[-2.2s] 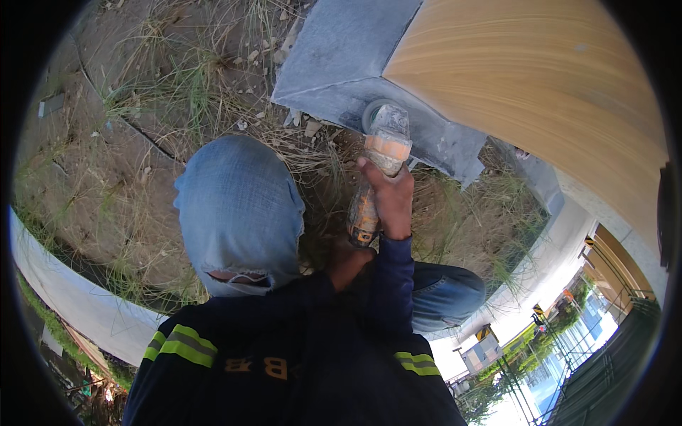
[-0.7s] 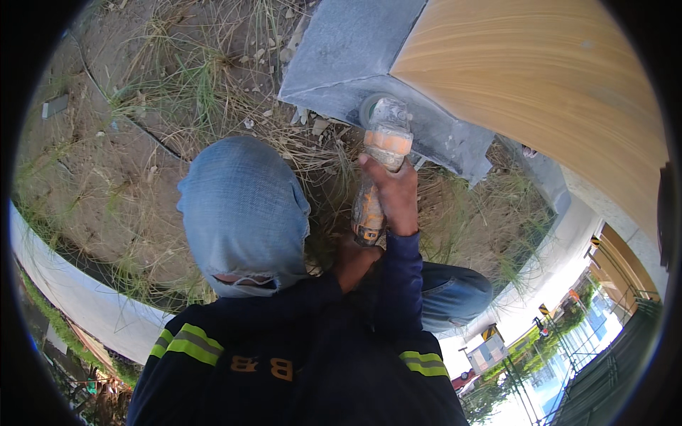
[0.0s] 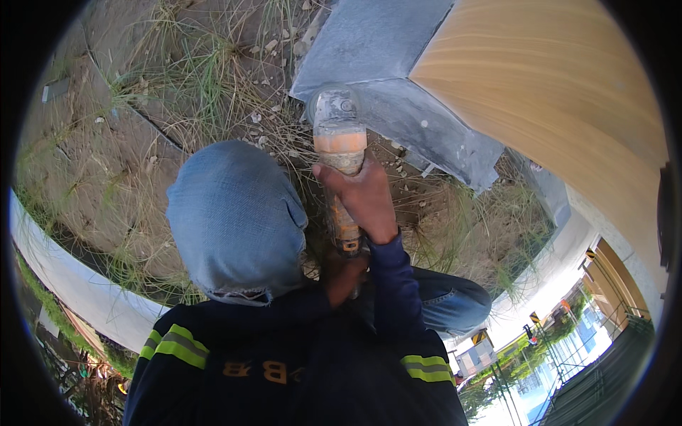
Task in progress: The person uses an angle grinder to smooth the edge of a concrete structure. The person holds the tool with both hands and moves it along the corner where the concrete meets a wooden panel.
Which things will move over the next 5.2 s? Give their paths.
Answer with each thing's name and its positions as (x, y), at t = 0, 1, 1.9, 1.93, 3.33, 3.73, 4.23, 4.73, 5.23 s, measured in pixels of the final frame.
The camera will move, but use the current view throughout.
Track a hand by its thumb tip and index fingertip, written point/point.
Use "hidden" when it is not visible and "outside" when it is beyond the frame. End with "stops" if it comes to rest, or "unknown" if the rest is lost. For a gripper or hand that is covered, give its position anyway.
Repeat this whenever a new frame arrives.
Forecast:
dusty orange angle grinder: (341, 165) (330, 166) (356, 167) (363, 164) (366, 160) (380, 160) (391, 157) (372, 160) (365, 163)
left hand: (368, 254)/(365, 252) (365, 257)/(361, 253) (370, 260)/(364, 255) (372, 258)/(366, 253) (374, 251)/(368, 246) (380, 248)/(374, 242) (384, 246)/(379, 238) (373, 251)/(367, 245) (362, 251)/(359, 248)
right hand: (322, 168)/(336, 155) (309, 170)/(326, 155) (337, 165)/(348, 152) (344, 161)/(355, 150) (352, 156)/(364, 144) (365, 151)/(374, 142) (375, 146)/(382, 138) (355, 153)/(363, 144) (349, 155)/(359, 148)

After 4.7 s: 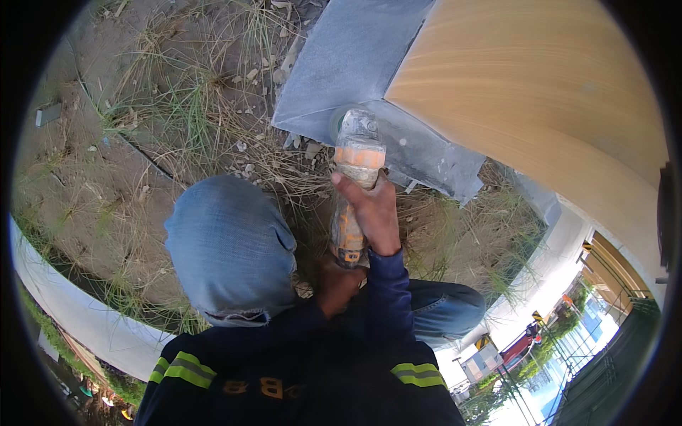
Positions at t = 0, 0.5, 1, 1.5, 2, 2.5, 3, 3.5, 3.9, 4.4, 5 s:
dusty orange angle grinder: (356, 182) (350, 185) (353, 180) (359, 179) (362, 178) (367, 178) (374, 176) (363, 181) (354, 184) (344, 190) (336, 188)
left hand: (364, 268)/(358, 263) (354, 269)/(351, 267) (352, 266)/(350, 264) (361, 263)/(359, 259) (367, 262)/(363, 252) (370, 262)/(364, 250) (370, 263)/(365, 254) (367, 265)/(363, 256) (362, 268)/(359, 262) (360, 272)/(355, 265) (357, 272)/(353, 269)
right hand: (338, 177)/(347, 167) (333, 179)/(343, 171) (335, 178)/(344, 169) (343, 174)/(351, 168) (349, 172)/(356, 164) (352, 170)/(359, 163) (356, 169)/(362, 162) (349, 173)/(357, 165) (337, 180)/(346, 170) (326, 185)/(337, 174) (319, 186)/(328, 175)

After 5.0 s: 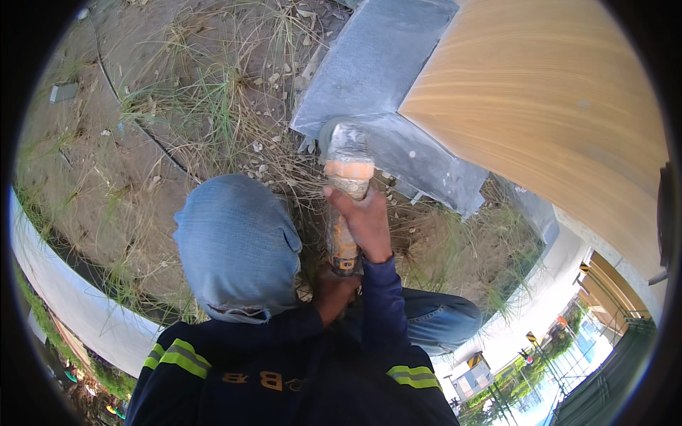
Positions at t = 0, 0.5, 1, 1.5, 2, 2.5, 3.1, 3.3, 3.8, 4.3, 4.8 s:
dusty orange angle grinder: (346, 194) (368, 190) (378, 188) (353, 195) (363, 203) (378, 210) (380, 204) (372, 194) (379, 191) (368, 191) (372, 193)
left hand: (360, 276)/(355, 274) (363, 271)/(361, 263) (372, 267)/(370, 258) (359, 277)/(356, 269) (358, 277)/(357, 269) (366, 278)/(362, 272) (365, 277)/(363, 271) (368, 270)/(364, 264) (369, 270)/(365, 265) (365, 272)/(360, 265) (370, 272)/(366, 269)
right hand: (331, 190)/(339, 180) (352, 182)/(359, 175) (367, 177)/(373, 171) (345, 190)/(352, 182) (354, 197)/(360, 191) (369, 201)/(372, 194) (374, 196)/(378, 188) (366, 188)/(373, 180) (371, 184)/(377, 178) (358, 211)/(364, 199) (363, 212)/(368, 199)

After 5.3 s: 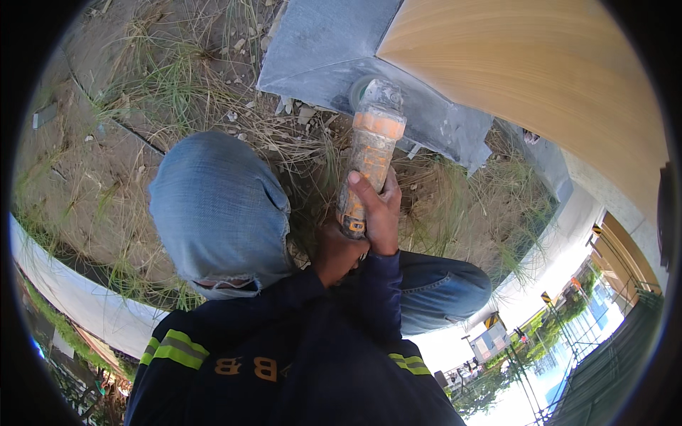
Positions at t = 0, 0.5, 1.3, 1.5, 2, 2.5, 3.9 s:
left hand: (365, 239)/(361, 234) (367, 241)/(360, 229) (366, 237)/(362, 231) (368, 225)/(363, 223) (364, 227)/(355, 228) (360, 228)/(354, 223) (369, 236)/(362, 230)
right hand: (351, 174)/(358, 160) (356, 178)/(362, 165) (346, 153)/(360, 144) (352, 138)/(366, 131) (347, 142)/(361, 134) (347, 140)/(361, 131) (357, 150)/(371, 141)

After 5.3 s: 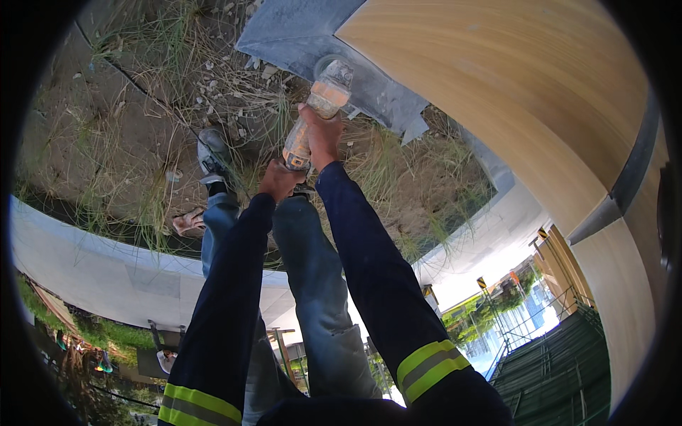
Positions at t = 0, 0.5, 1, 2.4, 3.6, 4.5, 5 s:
dusty orange angle grinder: (317, 115) (318, 115) (317, 108) (303, 106) (288, 107) (283, 122) (290, 116)
left hand: (304, 174)/(300, 169) (302, 175)/(299, 167) (300, 170)/(297, 164) (296, 170)/(295, 161) (289, 172)/(286, 164) (286, 181)/(285, 174) (290, 179)/(289, 172)
right hand: (303, 103)/(316, 99) (302, 103)/(317, 99) (299, 98)/(315, 92) (285, 100)/(301, 92) (267, 107)/(283, 95) (259, 117)/(279, 103) (270, 113)/(288, 102)

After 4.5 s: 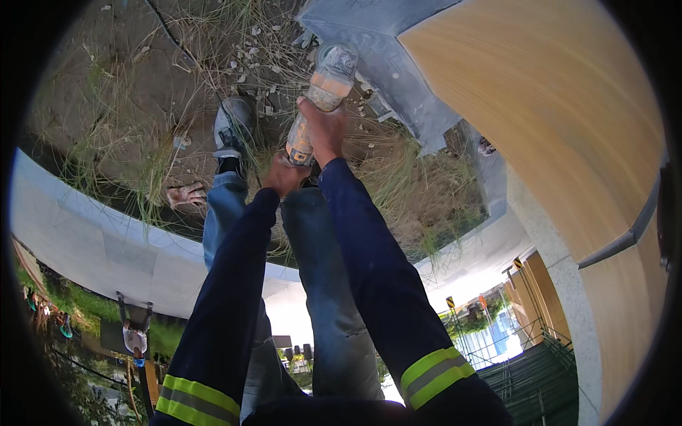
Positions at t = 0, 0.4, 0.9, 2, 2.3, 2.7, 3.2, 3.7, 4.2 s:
dusty orange angle grinder: (319, 106) (328, 102) (322, 99) (308, 91) (335, 113) (315, 101) (325, 110) (336, 109) (332, 107)
left hand: (307, 167)/(305, 160) (313, 166)/(312, 159) (308, 164)/(306, 154) (297, 159)/(294, 151) (308, 171)/(302, 161) (300, 166)/(297, 154) (304, 172)/(303, 166) (314, 169)/(312, 165) (313, 169)/(311, 164)
right hand: (300, 95)/(320, 87) (312, 94)/(329, 87) (304, 91)/(324, 84) (289, 84)/(308, 80) (320, 102)/(338, 99) (299, 94)/(316, 89) (313, 104)/(331, 100) (321, 103)/(342, 100) (317, 101)/(339, 97)

